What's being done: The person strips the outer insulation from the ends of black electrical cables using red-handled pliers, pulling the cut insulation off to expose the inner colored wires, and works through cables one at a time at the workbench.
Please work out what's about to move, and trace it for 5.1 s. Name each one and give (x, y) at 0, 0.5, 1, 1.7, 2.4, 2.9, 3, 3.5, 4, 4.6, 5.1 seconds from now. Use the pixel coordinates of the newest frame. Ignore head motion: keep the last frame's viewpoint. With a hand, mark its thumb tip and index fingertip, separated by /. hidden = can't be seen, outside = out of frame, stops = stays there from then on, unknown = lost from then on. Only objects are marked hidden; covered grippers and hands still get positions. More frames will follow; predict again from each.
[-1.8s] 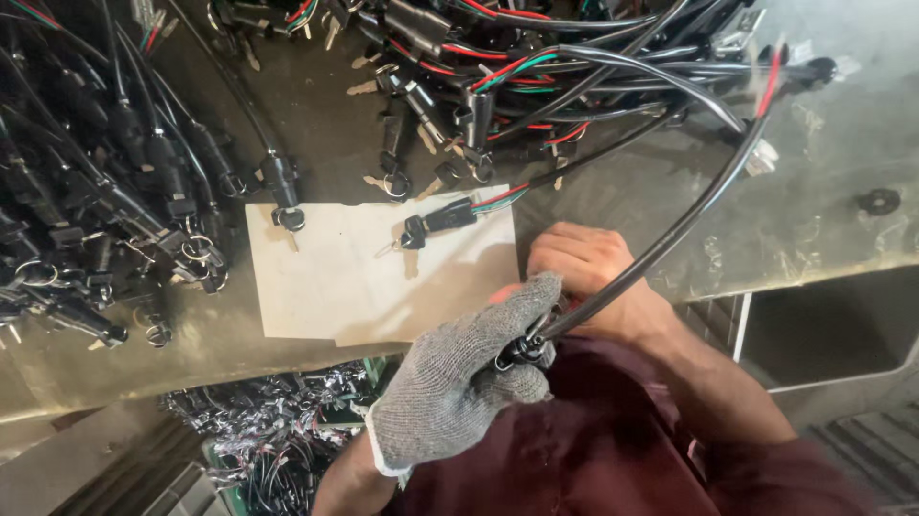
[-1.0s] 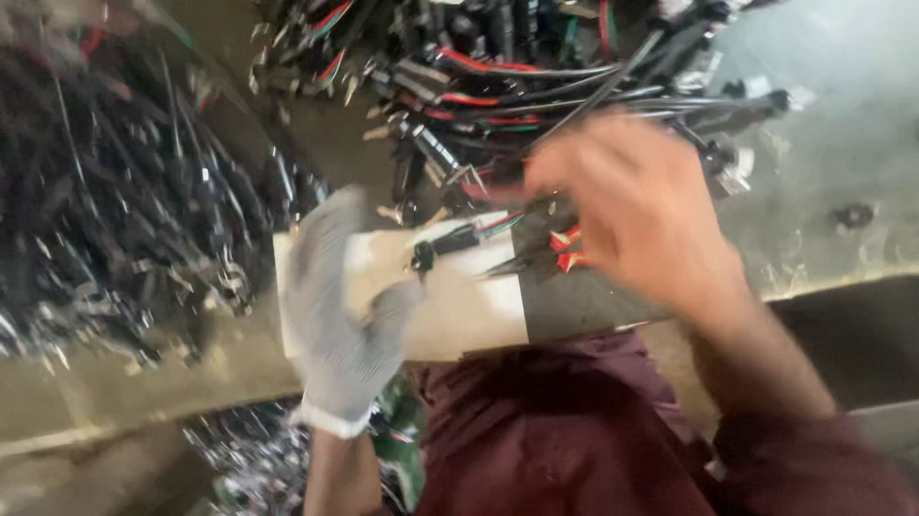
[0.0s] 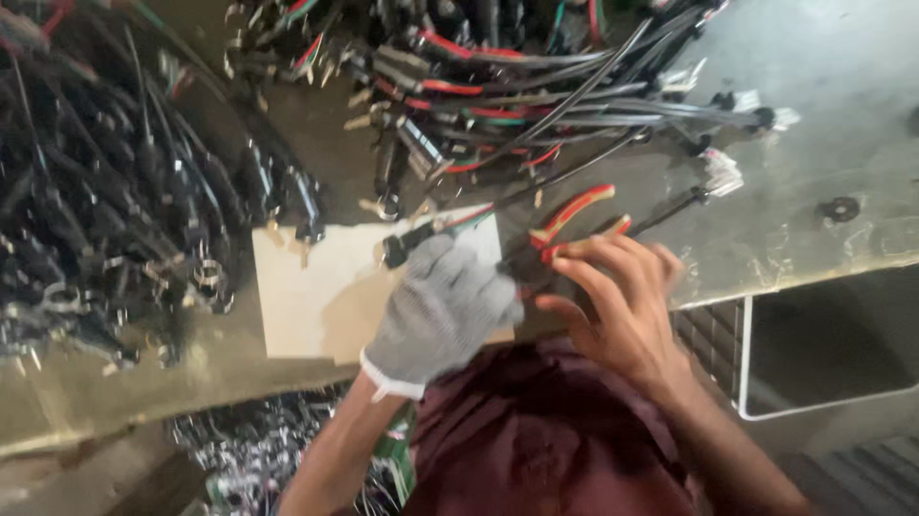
black key switch with cable: (603, 252) (678, 261) (500, 361) (680, 405) (437, 334) (394, 312) (389, 310) (382, 316) (378, 305) (379, 316) (460, 217)
left hand: (512, 311)/(499, 291) (528, 345)/(531, 324) (376, 351)/(435, 342) (644, 443)/(646, 418) (502, 327)/(494, 293) (514, 321)/(456, 262) (517, 322)/(485, 269) (494, 292)/(474, 263) (491, 300)/(489, 259) (521, 324)/(517, 275) (524, 308)/(532, 298)
right hand: (555, 302)/(575, 265) (624, 329)/(555, 355) (482, 398)/(494, 376) (848, 446)/(873, 416) (531, 297)/(519, 260) (529, 310)/(520, 270) (534, 315)/(516, 270) (512, 306)/(509, 263) (513, 296)/(503, 257) (519, 303)/(490, 292) (522, 331)/(495, 297)

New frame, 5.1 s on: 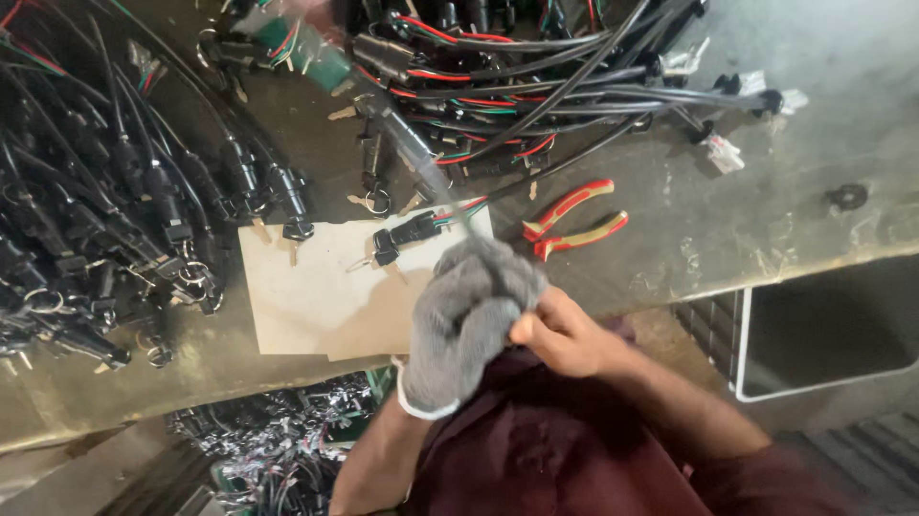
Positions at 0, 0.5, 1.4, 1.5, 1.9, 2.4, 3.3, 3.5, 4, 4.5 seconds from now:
red and yellow pliers: (549, 235) (540, 242) (542, 280) (540, 280) (549, 291) (540, 297) (562, 238) (568, 224) stops
black key switch with cable: (452, 212) (424, 172) (556, 202) (534, 180) (558, 178) (569, 202) hidden hidden hidden hidden
black key switch with cable: (521, 126) (521, 126) (521, 126) (521, 126) (521, 126) (521, 126) (520, 129) (527, 147) (625, 217) (454, 345)
left hand: (516, 310)/(523, 299) (463, 299)/(475, 265) (529, 361)/(492, 262) (519, 347)/(465, 266) (485, 308)/(452, 272) (523, 357)/(495, 267) (325, 242)/(239, 188) (457, 234)/(417, 163) (497, 314)/(508, 278) (297, 301)/(364, 310)
right hand: (516, 327)/(490, 292) (529, 276)/(535, 209) (522, 275)/(530, 256) (541, 288)/(543, 258) (545, 295)/(552, 270) (497, 285)/(525, 271) (534, 174)/(493, 131) (517, 180)/(479, 161) (584, 272)/(540, 292) (470, 360)/(467, 328)

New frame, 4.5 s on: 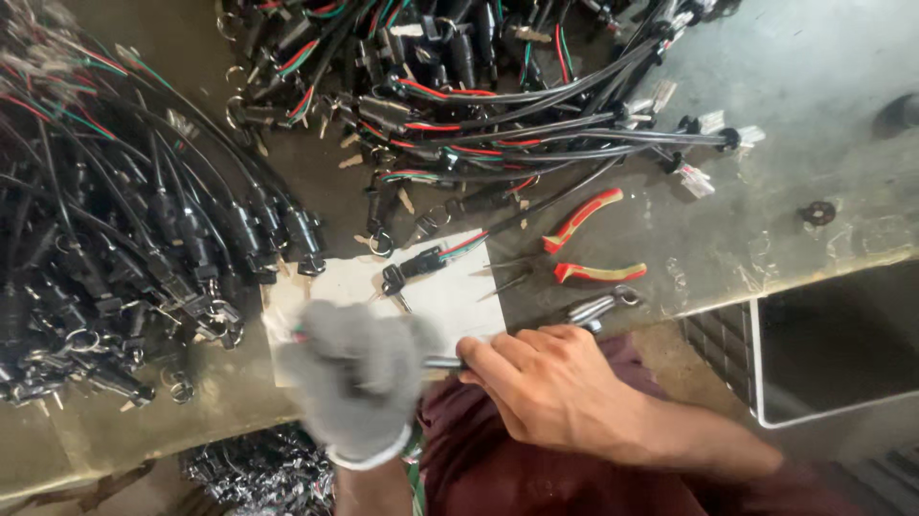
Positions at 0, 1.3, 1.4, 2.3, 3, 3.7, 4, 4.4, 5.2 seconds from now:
red and yellow pliers: (563, 258) (563, 258) (563, 258) (563, 258) (563, 258) (556, 271) (534, 318) (525, 320) (541, 332)
black key switch with cable: (459, 363) (426, 333) (427, 337) (408, 252) (480, 355) (479, 218) (554, 274) (552, 275) (539, 234)
left hand: (317, 329)/(377, 336) (482, 319)/(467, 291) (495, 331)/(485, 298) (498, 313)/(482, 287) (516, 382)/(523, 363) (473, 340)/(488, 308) (499, 374)/(499, 324) (501, 404)/(480, 327) (503, 350)/(472, 312)
right hand: (477, 383)/(472, 351) (499, 318)/(496, 274) (510, 325)/(501, 274) (526, 322)/(509, 315) (531, 384)/(497, 366) (542, 305)/(573, 259) (510, 327)/(513, 299) (495, 318)/(535, 299) (541, 329)/(550, 311)

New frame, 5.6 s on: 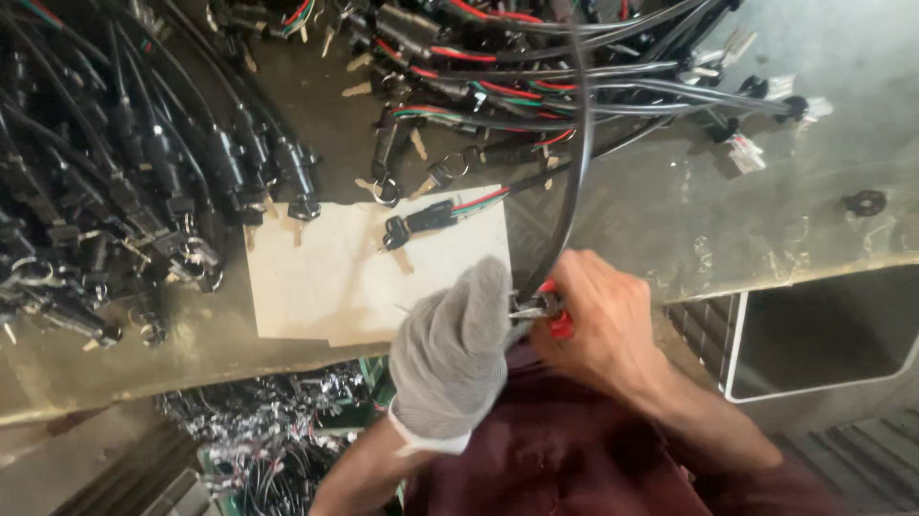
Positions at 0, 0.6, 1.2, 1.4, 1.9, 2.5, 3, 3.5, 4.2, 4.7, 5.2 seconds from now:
red and yellow pliers: (551, 308) (540, 291) (573, 226) stops
black key switch with cable: (574, 186) (585, 225) hidden hidden hidden hidden hidden hidden hidden hidden hidden
black key switch with cable: (517, 125) (517, 125) (530, 121) (547, 237) (572, 252) (439, 324) (621, 365) (504, 351) (391, 316) (389, 251) (397, 232)
left hand: (518, 322)/(488, 260) (503, 309)/(479, 233) (354, 231)/(290, 158) (426, 261)/(421, 186) (473, 258)/(510, 233) (429, 358)/(439, 312) (632, 412)/(590, 326) (496, 333)/(529, 345) (483, 300)/(462, 281) (522, 311)/(503, 265) (508, 288)/(492, 234)
right hand: (534, 298)/(544, 274) (537, 304)/(538, 267) (499, 134)/(483, 112) (544, 224)/(522, 231) (513, 351)/(490, 318) (462, 330)/(466, 307) outside/(752, 389) (791, 105)/(688, 91) (529, 284)/(512, 238) (521, 307)/(514, 260) (530, 279)/(507, 251)

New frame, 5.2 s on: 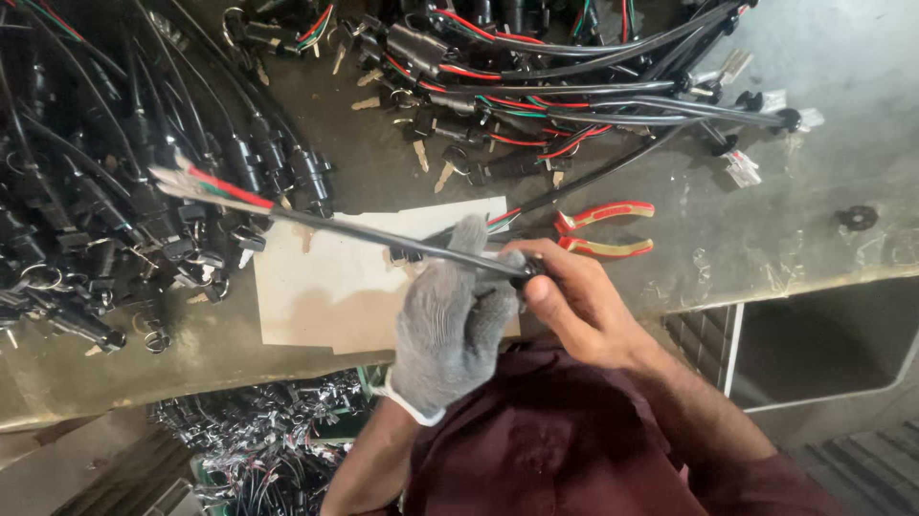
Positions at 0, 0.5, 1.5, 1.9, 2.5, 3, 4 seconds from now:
red and yellow pliers: (577, 234) (577, 234) (585, 232) (565, 281) (555, 287) (566, 289) (550, 287)
black key switch with cable: (402, 242) (409, 257) (473, 163) (611, 231) (551, 197) (576, 185) (607, 223)
left hand: (510, 298)/(495, 245) (528, 333)/(529, 279) (480, 288)/(496, 263) (527, 326)/(524, 270) (528, 332)/(482, 259) (498, 307)/(482, 263) (500, 317)/(485, 237)
right hand: (532, 289)/(509, 262) (520, 323)/(512, 312) (560, 267)/(589, 219) (526, 287)/(549, 260) (534, 305)/(555, 266) (557, 292)/(570, 273) (534, 280)/(549, 256)

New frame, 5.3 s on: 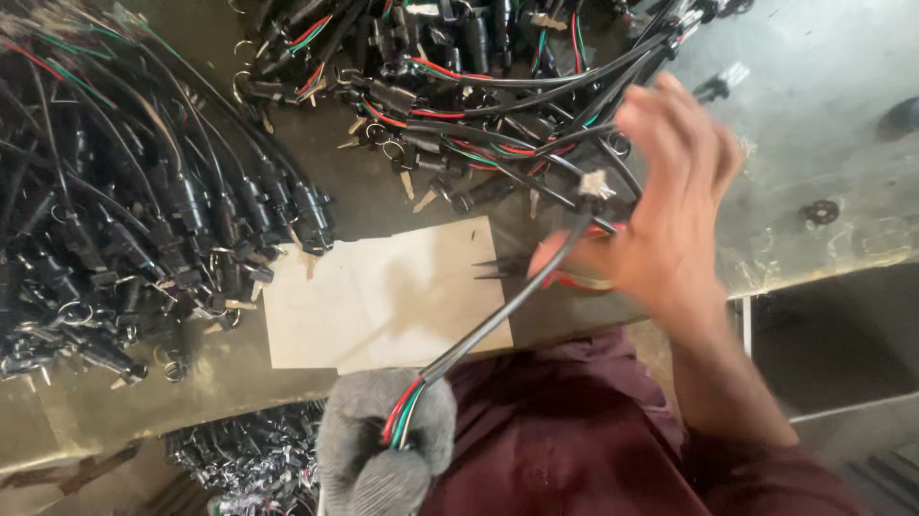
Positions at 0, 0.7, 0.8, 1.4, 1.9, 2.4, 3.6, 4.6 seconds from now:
red and yellow pliers: (553, 269) (553, 269) (553, 269) (553, 269) (553, 269) (553, 269) (553, 269) (590, 244)
black key switch with cable: (481, 333) (478, 415) (463, 375) (582, 391) (540, 382) (403, 324) (405, 308) (470, 200)
left hand: (429, 438)/(432, 391) (512, 315)/(531, 318) (459, 284)/(463, 274) (623, 451)/(612, 396) (547, 395)/(566, 393) (490, 313)/(484, 292) (525, 380)/(531, 322) (460, 326)/(476, 297)
right hand: (522, 264)/(627, 130) (498, 439)/(478, 429) (483, 396)/(483, 373) (561, 402)/(594, 349) (718, 176)/(748, 148) (531, 315)/(517, 280) (518, 350)/(520, 356) (555, 289)/(567, 230)

